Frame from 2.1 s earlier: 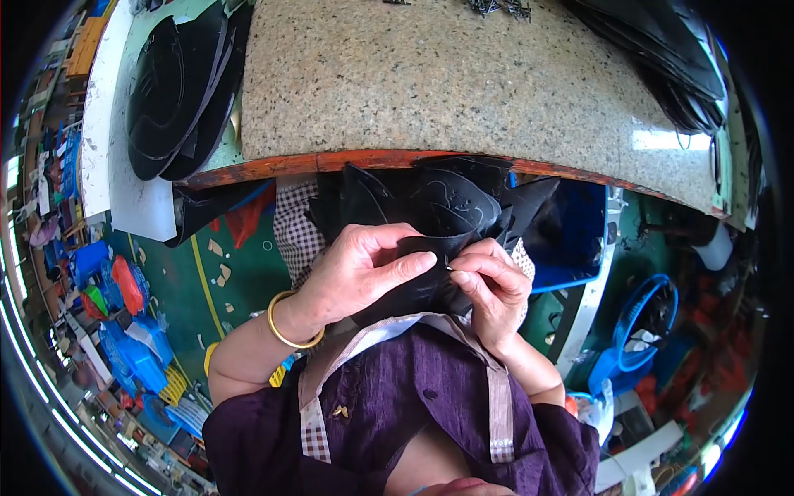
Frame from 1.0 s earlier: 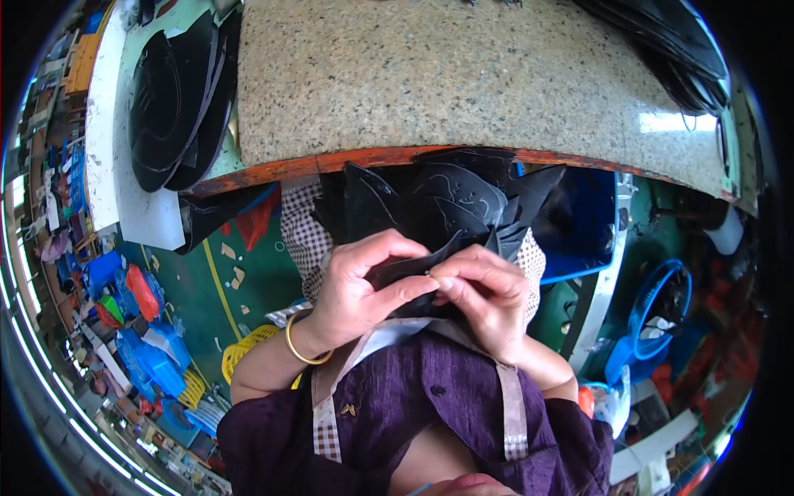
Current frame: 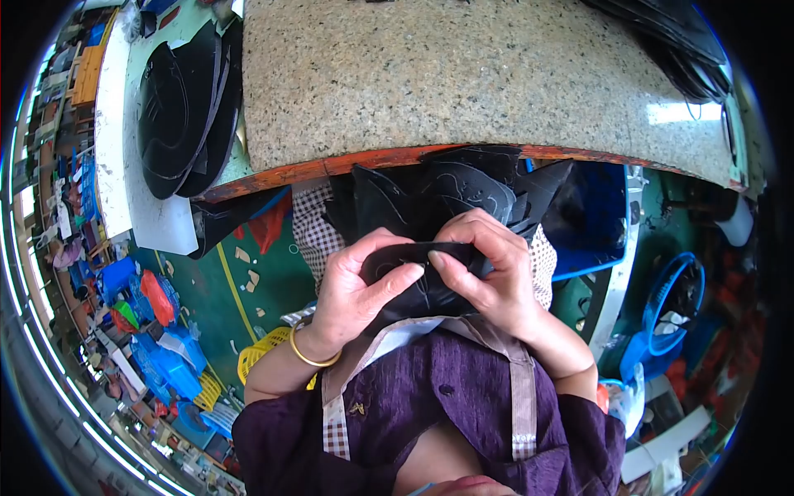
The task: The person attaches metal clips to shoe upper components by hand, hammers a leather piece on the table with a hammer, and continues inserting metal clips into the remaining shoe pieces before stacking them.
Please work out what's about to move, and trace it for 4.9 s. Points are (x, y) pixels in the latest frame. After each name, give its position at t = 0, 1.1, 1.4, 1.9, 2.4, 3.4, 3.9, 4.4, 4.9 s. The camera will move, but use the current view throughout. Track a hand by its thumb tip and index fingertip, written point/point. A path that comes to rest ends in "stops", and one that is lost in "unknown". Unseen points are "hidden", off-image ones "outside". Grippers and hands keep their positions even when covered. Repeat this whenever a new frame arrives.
black leather shoe upper: (419, 285) (437, 279) (438, 287) (440, 287) (455, 284) (443, 296) (446, 286) (455, 288) (446, 299)
small metal clip: (424, 264) (444, 261) (444, 262) (440, 264) (445, 251) (443, 262) (450, 278) (463, 279) (452, 283)
left hand: (416, 269)/(416, 252) (425, 259)/(433, 251) (438, 265)/(438, 247) (429, 262)/(438, 247) (428, 248)/(441, 245) (433, 262)/(440, 257) (436, 284)/(435, 277) (446, 275)/(446, 271) (443, 279)/(441, 274)
right hand: (436, 259)/(445, 243) (447, 279)/(452, 269) (450, 277)/(457, 262) (449, 272)/(456, 244) (458, 254)/(457, 242) (460, 272)/(461, 253) (449, 294)/(460, 282) (463, 294)/(472, 284) (456, 296)/(457, 288)

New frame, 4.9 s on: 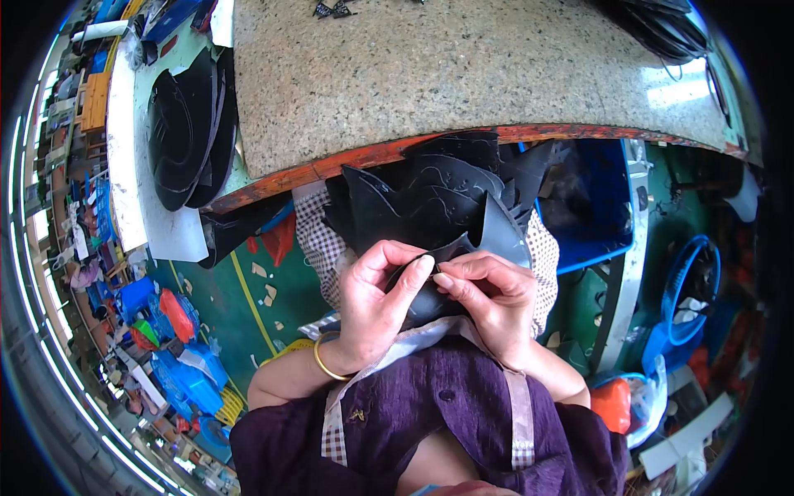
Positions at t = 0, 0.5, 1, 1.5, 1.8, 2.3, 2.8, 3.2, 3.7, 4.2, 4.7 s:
black leather shoe upper: (432, 285) (442, 277) (442, 246) (447, 248) (445, 251) (453, 268) (453, 263) (462, 260) (373, 178) (373, 182) (195, 128)
small metal clip: (437, 269) hidden hidden hidden hidden hidden hidden hidden (364, 111) (363, 111) (168, 75)
left hand: (427, 265)/(425, 261) (429, 282)/(425, 264) (427, 296)/(446, 287) (426, 302)/(442, 293) (434, 304)/(440, 301) (423, 309)/(433, 305) (422, 308)/(420, 306) (421, 295)/(432, 271) (312, 134)/(309, 106) (307, 112)/(289, 79) (128, 92)/(117, 72)
right hand: (441, 281)/(442, 274) (454, 283)/(457, 262) (471, 276)/(451, 271) (467, 286)/(455, 284) (469, 286)/(457, 283) (459, 294)/(445, 290) (449, 291)/(446, 287) (455, 282)/(448, 285) (401, 171)/(364, 140) (365, 147)/(331, 99) (191, 329)/(114, 322)

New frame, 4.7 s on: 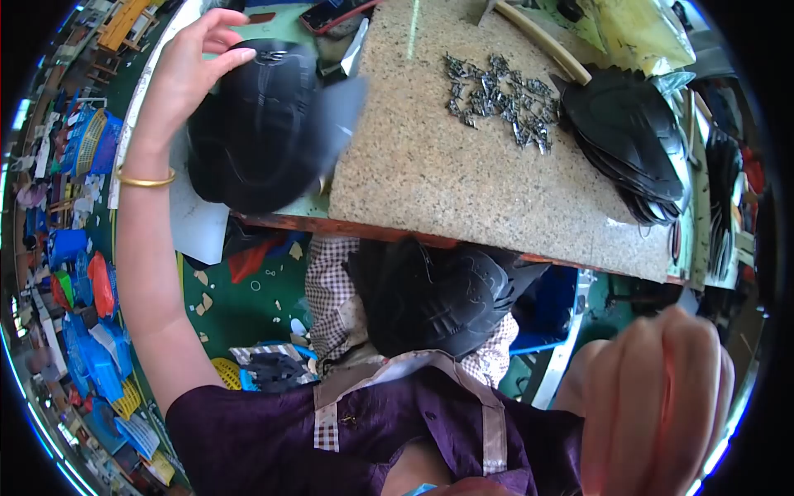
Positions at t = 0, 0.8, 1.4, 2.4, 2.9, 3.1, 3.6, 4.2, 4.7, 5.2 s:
black leather shoe upper: (263, 126) (249, 115) stops
black leather shoe upper: (422, 304) (422, 304) (422, 304) (422, 304) (422, 304) (422, 304) (422, 304) (435, 336) (451, 323) (442, 333)
small metal clip: hidden (477, 117) (419, 111) (466, 323) (443, 325) (446, 318) (443, 331) (455, 328) (469, 330) (467, 332)
left hand: (251, 49)/(254, 17) (467, 122)/(473, 109) (406, 131)/(406, 114) (456, 332)/(464, 318) (450, 306)/(452, 307) (438, 318)/(441, 313) (433, 323)/(433, 326) (451, 325)/(448, 306) (455, 315)/(454, 301) (461, 317)/(460, 316)
right hand: (531, 358)/(507, 360) (585, 233)/(579, 214) (436, 110)/(431, 101) (475, 323)/(459, 321) (451, 323)/(459, 305) (449, 320)/(451, 313) (454, 335)/(451, 331) (465, 332)/(465, 329) stops

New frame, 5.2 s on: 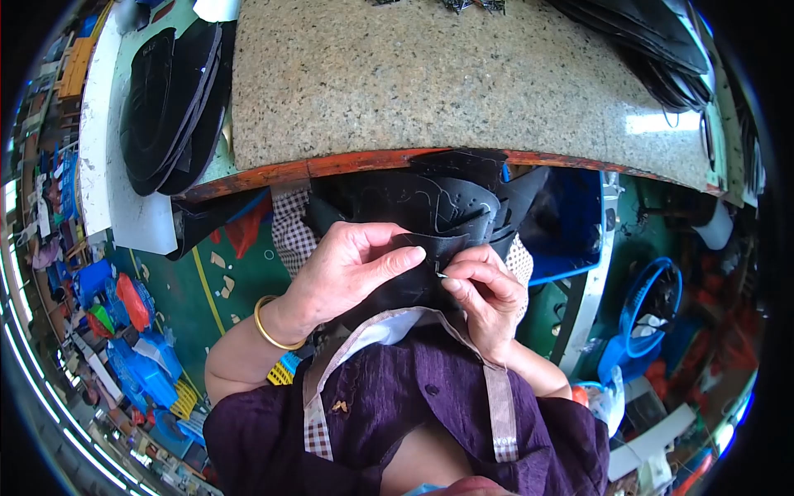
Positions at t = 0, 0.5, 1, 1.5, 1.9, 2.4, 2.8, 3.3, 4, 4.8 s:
black leather shoe upper: (409, 279) (405, 287) (400, 292) (403, 285) (401, 290) (399, 292) (398, 298) (399, 296) (389, 275) (395, 271)
small metal clip: (440, 275) (446, 275) (446, 272) (421, 272) (411, 274) (409, 284) (402, 290) (406, 281) (404, 303) hidden
left hand: (421, 257)/(425, 254) (422, 266)/(431, 261) (422, 267)/(434, 264) (412, 280)/(411, 254) (400, 278)/(397, 250) (406, 290)/(386, 277) (404, 297)/(392, 278) (409, 285)/(400, 265) (394, 322)/(396, 300) (400, 322)/(398, 292)
right hand: (439, 284)/(444, 271) (442, 287)/(447, 273) (445, 286)/(448, 272) (434, 279)/(451, 245) (426, 275)/(428, 259) (413, 281)/(424, 269) (421, 292)/(424, 274) (413, 290)/(425, 266) (416, 305)/(428, 292) (413, 315)/(425, 303)

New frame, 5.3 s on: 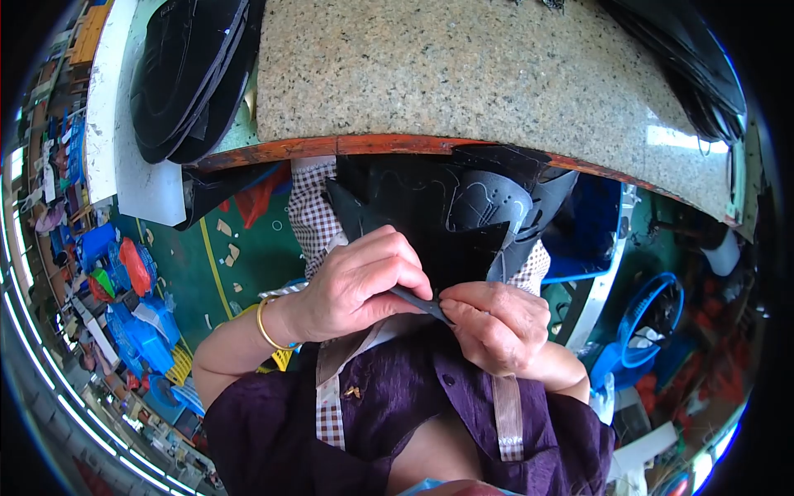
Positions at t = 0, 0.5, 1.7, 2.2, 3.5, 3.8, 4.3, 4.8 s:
black leather shoe upper: (432, 267) (429, 268) (393, 269) (390, 152) (170, 46) stops
small metal clip: hidden hidden (409, 230) (355, 40) hidden hidden hidden hidden
small metal clip: hidden hidden hidden hidden outside (419, 58) (446, 257) (432, 272)
left hand: (426, 320)/(421, 291) (418, 327)/(425, 294) (375, 283)/(383, 188) (345, 91)/(331, 34) (279, 76)/(282, 52) (383, 61)/(383, 49) (433, 262)/(423, 250) (424, 278)/(417, 266)
right hand: (453, 316)/(452, 304) (445, 324)/(444, 308) (476, 274)/(485, 238) (427, 115)/(380, 55) outside (429, 80)/(424, 59) (459, 253)/(440, 254) (434, 290)/(429, 273)

